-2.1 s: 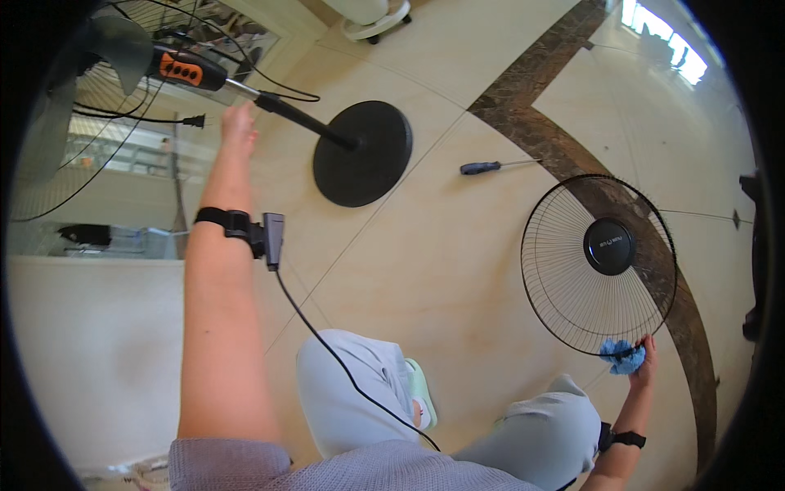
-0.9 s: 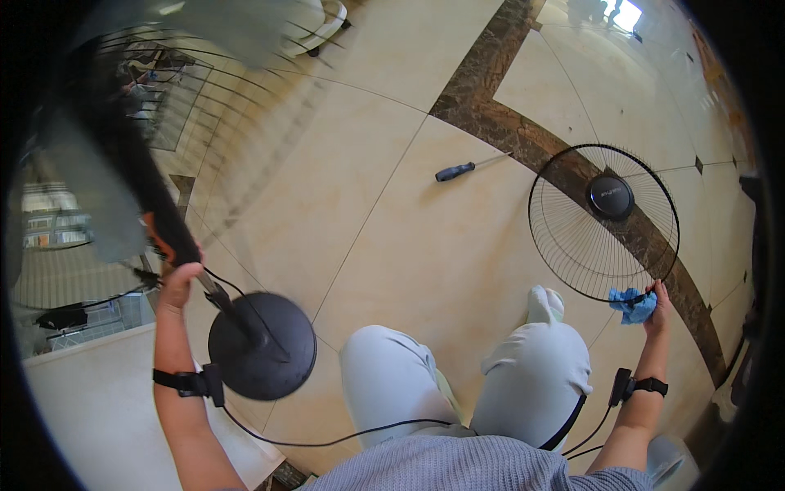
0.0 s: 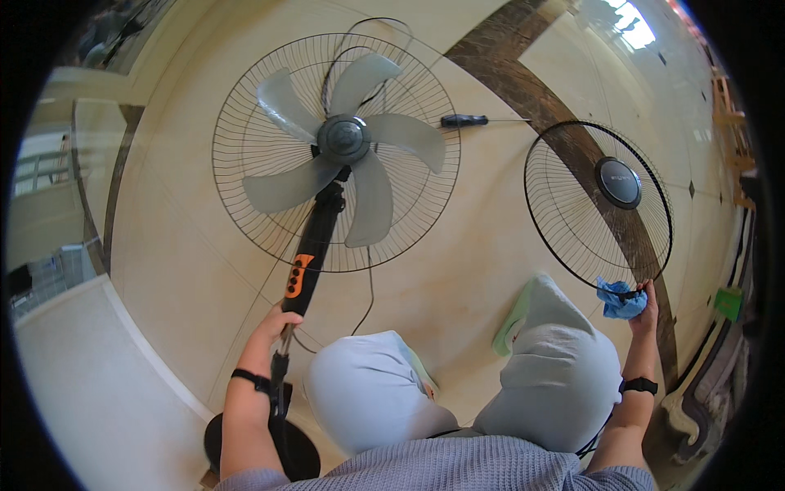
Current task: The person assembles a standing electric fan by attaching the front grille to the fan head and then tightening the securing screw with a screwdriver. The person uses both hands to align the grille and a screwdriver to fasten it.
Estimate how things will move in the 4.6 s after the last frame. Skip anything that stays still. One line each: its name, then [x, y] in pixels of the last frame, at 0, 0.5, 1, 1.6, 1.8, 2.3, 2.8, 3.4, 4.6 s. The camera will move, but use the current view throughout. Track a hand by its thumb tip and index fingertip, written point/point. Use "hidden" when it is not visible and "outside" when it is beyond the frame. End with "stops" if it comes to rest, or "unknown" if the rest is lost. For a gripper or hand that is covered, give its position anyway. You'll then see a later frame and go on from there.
front wire fan grille: [616, 185] [608, 158] [610, 168] [605, 187] [611, 161] [410, 106] [369, 129] [390, 150] [361, 139]
black grille retaining ring: [599, 207] [592, 187] [589, 193] [578, 202] [572, 172] [371, 128] [355, 136] [371, 120] [348, 138]
blue cloth: [621, 298] [620, 286] [620, 294] [593, 308] [604, 291] [492, 242] [480, 246] [486, 246] [480, 237]
left hand: [300, 318]/[300, 308] [305, 310]/[307, 299] [342, 293]/[350, 289] [495, 165]/[506, 170] [486, 144]/[499, 151] [229, 193]/[248, 190] [211, 214]/[222, 206] [206, 218]/[219, 207] [197, 209]/[207, 200]
right hand: [649, 281]/[645, 281] [654, 264]/[650, 265] [652, 274]/[646, 277] [623, 294]/[618, 295] [632, 277]/[627, 278] [497, 210]/[491, 211] [463, 222]/[456, 221] [467, 228]/[460, 221] [463, 203]/[454, 210]

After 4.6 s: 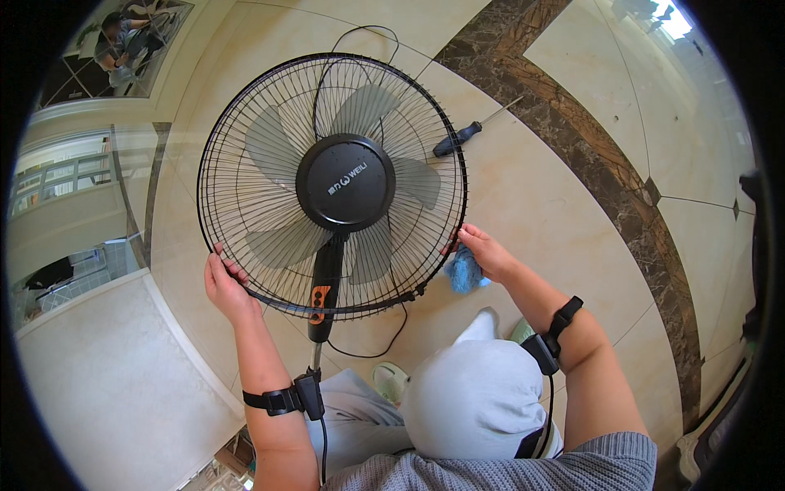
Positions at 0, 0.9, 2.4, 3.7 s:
front wire fan grille: [345, 183] [348, 187] [380, 173] [389, 181]
blue cloth: [465, 270] [463, 271] [463, 272] [541, 261]
left hand: [212, 255]/[220, 246] [216, 255]/[223, 247] [226, 242]/[227, 229] [232, 238]/[241, 232]
right hand: [459, 231]/[450, 239] [454, 234]/[445, 239] [465, 233]/[456, 236] [564, 160]/[558, 145]

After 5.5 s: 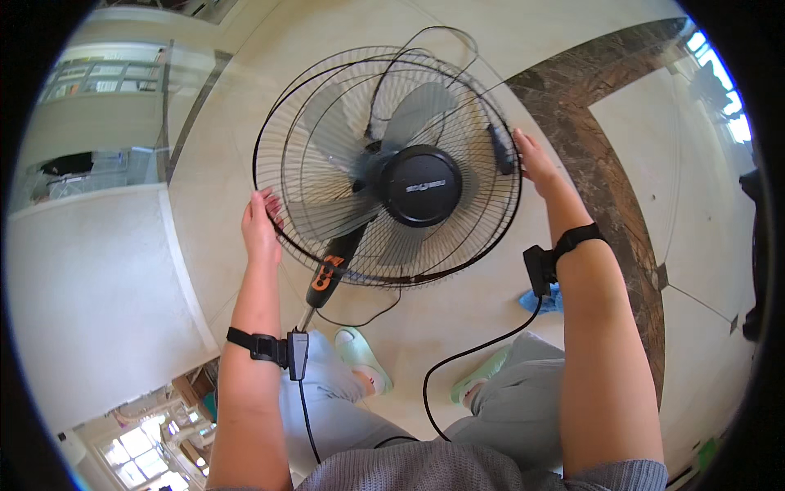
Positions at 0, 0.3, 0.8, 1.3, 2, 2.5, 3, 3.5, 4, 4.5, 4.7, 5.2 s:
front wire fan grille: [420, 185] [409, 185] [373, 170] [387, 183] [394, 184] [386, 178] [373, 170] stops
black grille retaining ring: [388, 172] [384, 175] [370, 167] [390, 201] [383, 213] [377, 190] [370, 182] [374, 184] [372, 185] [372, 186] [370, 190] [371, 197]
left hand: [254, 193]/[269, 192] [255, 189]/[270, 190] [255, 178]/[273, 181] [286, 191]/[301, 199] [286, 201]/[292, 200] [280, 191]/[293, 189] [278, 182]/[283, 173] [284, 183]/[285, 175] [286, 185]/[285, 176] [286, 184]/[286, 176] [285, 195]/[281, 188] [278, 179]/[288, 171]
right hand: [513, 127]/[506, 137] [513, 127]/[503, 145] [482, 102]/[482, 121] [500, 118]/[507, 143] [521, 136]/[523, 150] [507, 130]/[517, 144] [488, 128]/[501, 141] [490, 131]/[507, 137] [489, 129]/[510, 129] [489, 129]/[510, 130] [500, 129]/[513, 130] [498, 159]/[508, 162]

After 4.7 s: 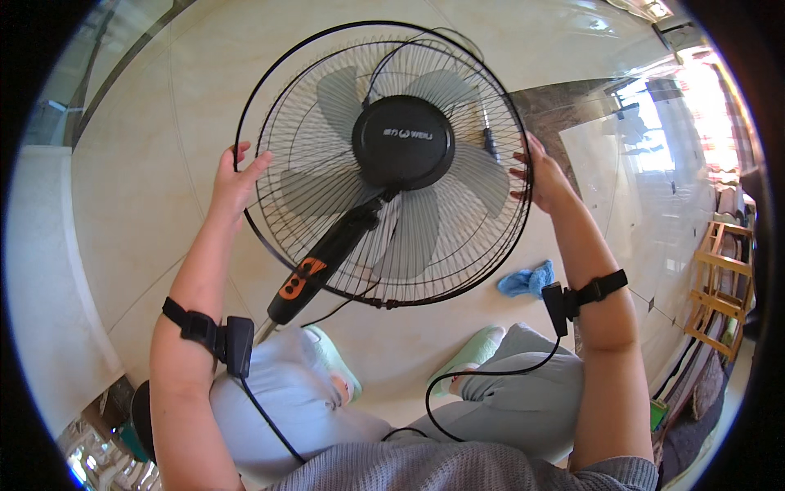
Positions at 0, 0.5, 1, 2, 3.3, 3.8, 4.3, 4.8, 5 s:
front wire fan grille: [402, 142] [405, 142] [422, 132] [411, 141] stops
black grille retaining ring: [384, 162] [387, 170] [391, 157] [384, 186] stops
left hand: [268, 151]/[251, 145] [265, 127]/[266, 125] [290, 125]/[270, 106] [280, 143]/[271, 157] [270, 144]/[265, 138] [277, 146]/[269, 136] [283, 150]/[272, 131] stops
right hand: [525, 134]/[519, 137] [525, 157]/[520, 162] [540, 179]/[536, 176] [527, 190]/[529, 197] [530, 192]/[528, 191] stops

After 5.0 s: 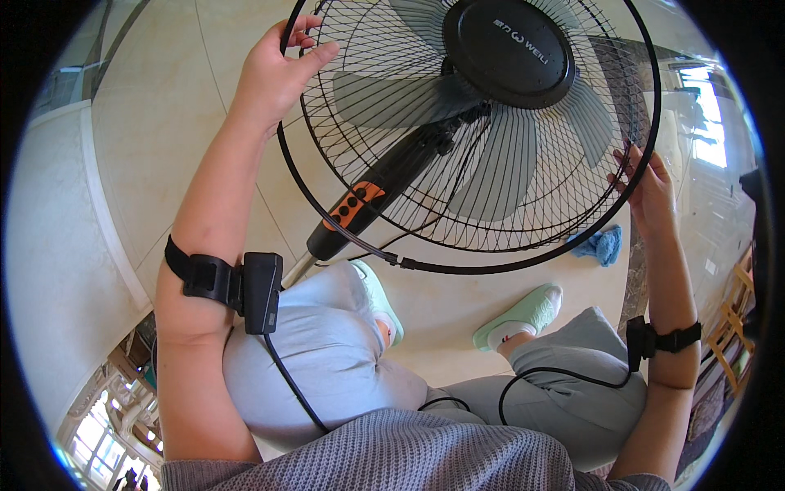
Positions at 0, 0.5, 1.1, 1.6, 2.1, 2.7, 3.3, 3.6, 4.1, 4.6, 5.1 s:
black grille retaining ring: [469, 103] [467, 106] [472, 102] [477, 99] [507, 80] [527, 117] outside [530, 47] [503, 72] [486, 81] [485, 80]
left hand: [336, 49]/[316, 27] [336, 52]/[316, 30] [332, 55]/[314, 35] [327, 52]/[298, 37] outside outside unknown
right hand: [636, 149]/[631, 152] [635, 148]/[630, 150] [632, 151]/[625, 152] [628, 150]/[626, 150] [656, 144]/[623, 142] [675, 125]/[654, 121] [701, 116]/[688, 108] [661, 114]/[643, 116] [629, 168]/[619, 176] [614, 168]/[604, 165] [620, 162]/[609, 166]

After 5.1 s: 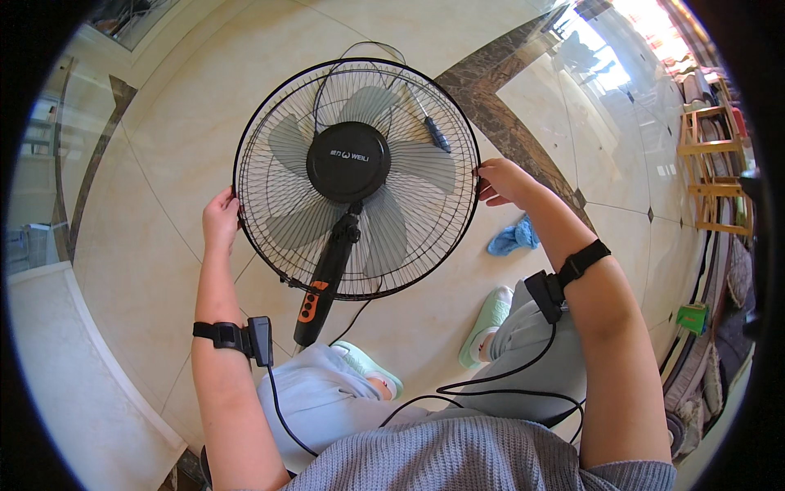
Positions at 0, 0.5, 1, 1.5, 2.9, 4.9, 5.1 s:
right hand: [476, 172]/[473, 179] [481, 168]/[475, 174] [487, 165]/[488, 177] [482, 158]/[480, 167] [480, 154]/[475, 164] [419, 71]/[425, 84] [419, 71]/[422, 84]

